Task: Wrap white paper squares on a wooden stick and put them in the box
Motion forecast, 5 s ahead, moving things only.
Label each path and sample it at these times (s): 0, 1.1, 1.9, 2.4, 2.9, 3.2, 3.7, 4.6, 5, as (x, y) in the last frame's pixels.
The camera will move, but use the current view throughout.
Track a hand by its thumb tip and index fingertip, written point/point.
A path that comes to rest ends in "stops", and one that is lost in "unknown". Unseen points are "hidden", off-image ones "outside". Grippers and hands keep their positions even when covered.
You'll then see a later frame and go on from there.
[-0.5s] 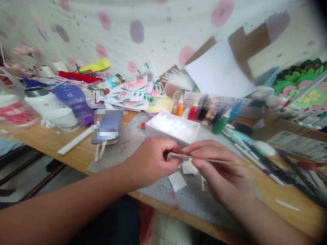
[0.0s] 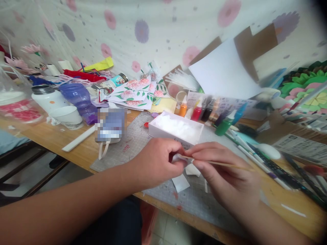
thin wooden stick: (217, 163) (219, 149) (219, 140) (224, 153) (221, 156) (220, 157) (222, 162) (222, 161) (223, 157)
white paper square: (181, 158) (186, 151) (186, 148) (179, 157) (179, 158) (179, 158) (179, 158) (179, 159) (181, 154)
left hand: (182, 162)/(180, 165) (186, 150)/(176, 157) (183, 138)/(180, 136) (186, 151)/(184, 154) (186, 154)/(183, 156) (186, 153)/(184, 155) (185, 153)/(182, 156) (188, 155)/(180, 152) (180, 144)/(176, 146)
right hand: (193, 164)/(191, 161) (200, 149)/(198, 150) (205, 141)/(206, 142) (204, 154)/(206, 150) (201, 156)/(201, 154) (200, 156)/(199, 155) (200, 161)/(198, 156) (199, 161)/(197, 157) (201, 157)/(199, 153)

